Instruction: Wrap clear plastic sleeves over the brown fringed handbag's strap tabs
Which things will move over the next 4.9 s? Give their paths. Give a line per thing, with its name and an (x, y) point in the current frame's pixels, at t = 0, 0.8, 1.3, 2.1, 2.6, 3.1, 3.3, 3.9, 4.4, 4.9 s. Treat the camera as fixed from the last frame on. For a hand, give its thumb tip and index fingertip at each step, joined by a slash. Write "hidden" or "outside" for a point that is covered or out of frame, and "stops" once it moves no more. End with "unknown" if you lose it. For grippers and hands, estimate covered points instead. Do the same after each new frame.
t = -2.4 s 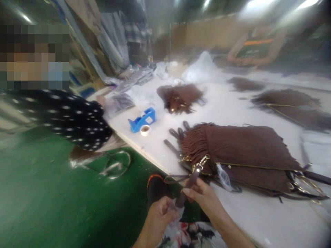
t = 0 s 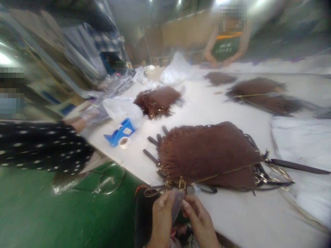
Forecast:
brown fringed handbag: (208, 153) (207, 153) (208, 156) (206, 157) (204, 157) (209, 154) (211, 154) (205, 158) (203, 158) (202, 159)
clear plastic sleeve: (176, 206) (184, 204) (175, 209) (178, 203) (177, 197) (180, 194) (180, 192) (177, 209) (176, 210) (173, 207)
left hand: (174, 192)/(180, 194) (180, 189)/(185, 191) (172, 195)/(177, 202) (176, 194)/(178, 194) (173, 192)/(175, 196) (174, 187)/(176, 192) (177, 185)/(177, 190) (178, 192)/(177, 197) (175, 198)/(175, 201) (174, 196)/(174, 199)

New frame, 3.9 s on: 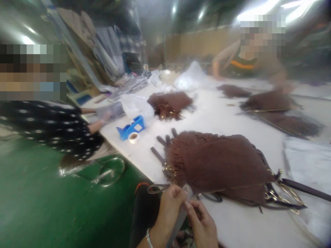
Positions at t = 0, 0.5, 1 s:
left hand: (185, 191)/(183, 196) (181, 198)/(181, 200) (180, 195)/(179, 198)

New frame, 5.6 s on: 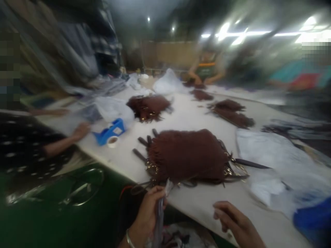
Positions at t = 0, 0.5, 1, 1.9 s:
clear plastic sleeve: (162, 205) (158, 206) (156, 210) (162, 205)
right hand: (221, 213)/(216, 211) (167, 196)/(162, 202) (168, 197)/(158, 197) (168, 195)/(165, 184)

